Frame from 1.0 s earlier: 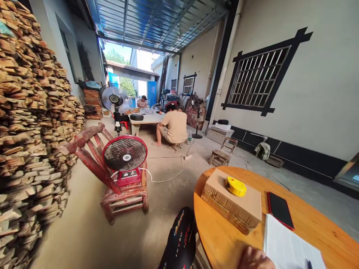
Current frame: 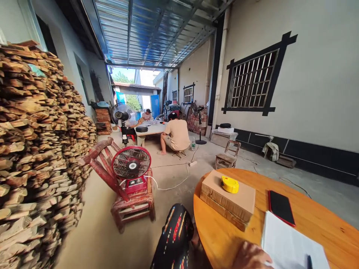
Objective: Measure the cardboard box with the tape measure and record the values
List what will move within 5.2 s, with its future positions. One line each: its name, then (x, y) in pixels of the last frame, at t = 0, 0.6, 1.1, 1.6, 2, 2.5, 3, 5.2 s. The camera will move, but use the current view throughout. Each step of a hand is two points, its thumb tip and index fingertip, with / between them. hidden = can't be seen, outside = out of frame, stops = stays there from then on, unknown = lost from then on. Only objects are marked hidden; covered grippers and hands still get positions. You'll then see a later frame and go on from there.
yellow tape measure: (230, 184) (230, 184) (230, 184) (230, 184) (242, 181) (272, 201) (268, 203) hidden

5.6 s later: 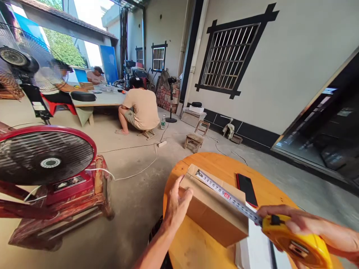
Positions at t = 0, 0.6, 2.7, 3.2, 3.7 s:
yellow tape measure: hidden (261, 203) hidden outside (268, 249)
left hand: (189, 188)/(184, 176) (190, 187)/(184, 176) (192, 194)/(190, 179) (192, 194)/(185, 174) (185, 201)/(173, 176)

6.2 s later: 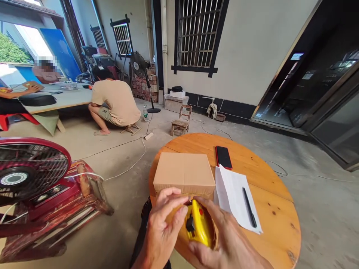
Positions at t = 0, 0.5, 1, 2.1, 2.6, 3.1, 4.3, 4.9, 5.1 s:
yellow tape measure: (199, 223) (179, 163) (178, 155) stops
black pen: (250, 207) (250, 207) (250, 207) (328, 247) (312, 248) (266, 228) (274, 240) stops
left hand: (179, 205)/(183, 197) (175, 193)/(173, 177) (179, 181)/(176, 164) (233, 229)/(239, 224) (236, 231)/(243, 226) (234, 229)/(241, 225) (234, 228)/(241, 226) stops
right hand: (197, 244)/(193, 202) (179, 173)/(182, 157) (262, 205)/(258, 207) (330, 249)/(324, 240) (311, 237)/(303, 237) (260, 215)/(254, 216) (253, 220)/(250, 225) stops

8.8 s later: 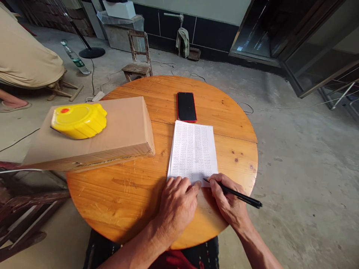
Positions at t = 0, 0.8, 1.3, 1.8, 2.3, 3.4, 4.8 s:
black pen: (233, 193) (232, 193) (233, 193) (234, 193) (233, 193) (234, 192) (245, 193)
right hand: (213, 180)/(210, 185) (212, 180)/(208, 186) (213, 180)/(209, 185) (214, 180)/(210, 184) (212, 180)/(209, 185) (215, 179)/(211, 184) (225, 176)/(224, 171)

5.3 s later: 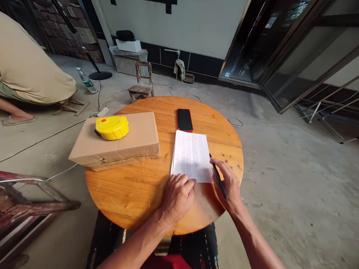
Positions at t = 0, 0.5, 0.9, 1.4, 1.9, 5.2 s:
brown cardboard box: (118, 142) (118, 142) (118, 142) (118, 142) (118, 142) (133, 156)
yellow tape measure: (112, 127) (112, 127) (112, 127) (112, 127) (112, 127) (177, 142)
black pen: (218, 176) (199, 177) stops
left hand: (190, 184)/(196, 184) (190, 185)/(195, 188) (187, 185)/(192, 191) (156, 192)/(166, 189) (62, 157)/(59, 144) (73, 156)/(76, 142)
right hand: (213, 171)/(207, 161) (215, 170)/(206, 163) (217, 169)/(209, 165) (219, 167)/(213, 163) (162, 146)/(162, 136) (167, 141)/(157, 143)

